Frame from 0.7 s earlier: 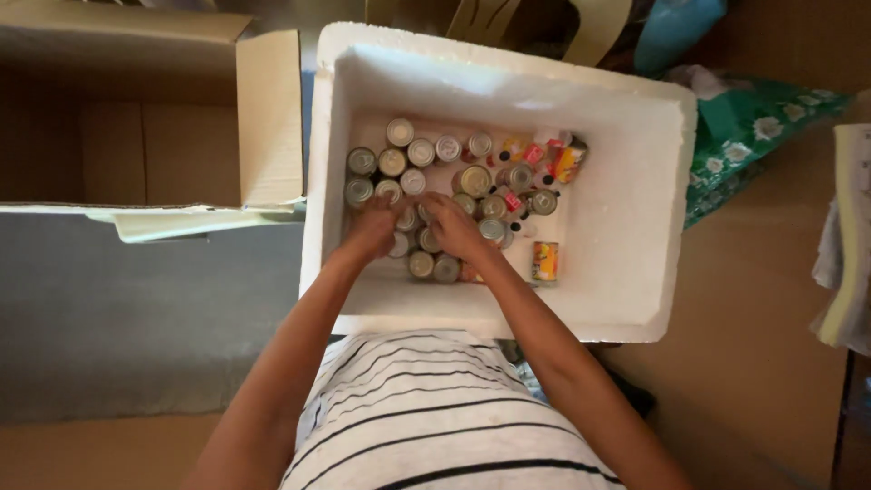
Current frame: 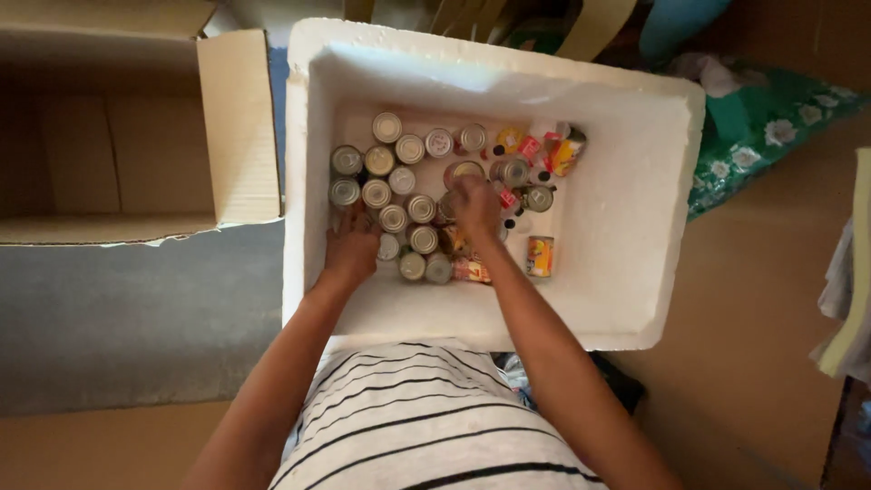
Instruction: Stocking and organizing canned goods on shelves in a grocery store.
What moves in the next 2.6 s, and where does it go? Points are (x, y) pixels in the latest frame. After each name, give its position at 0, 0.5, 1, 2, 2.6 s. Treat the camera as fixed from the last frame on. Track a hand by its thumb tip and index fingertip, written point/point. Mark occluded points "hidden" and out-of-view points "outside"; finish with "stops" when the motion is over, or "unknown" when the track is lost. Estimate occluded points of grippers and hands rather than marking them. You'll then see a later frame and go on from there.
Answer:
large can with red and yellow label: (463, 176) (463, 173) (452, 171) (405, 199) (403, 206)
left hand: (365, 251)/(375, 223) (374, 245)/(385, 222) (414, 224)/(412, 169) (411, 229)/(393, 164) (379, 178)/(396, 187)
right hand: (454, 193)/(455, 180) (450, 177)/(476, 155) (444, 179)/(472, 153) (424, 200)/(421, 165) (413, 224)/(413, 169)

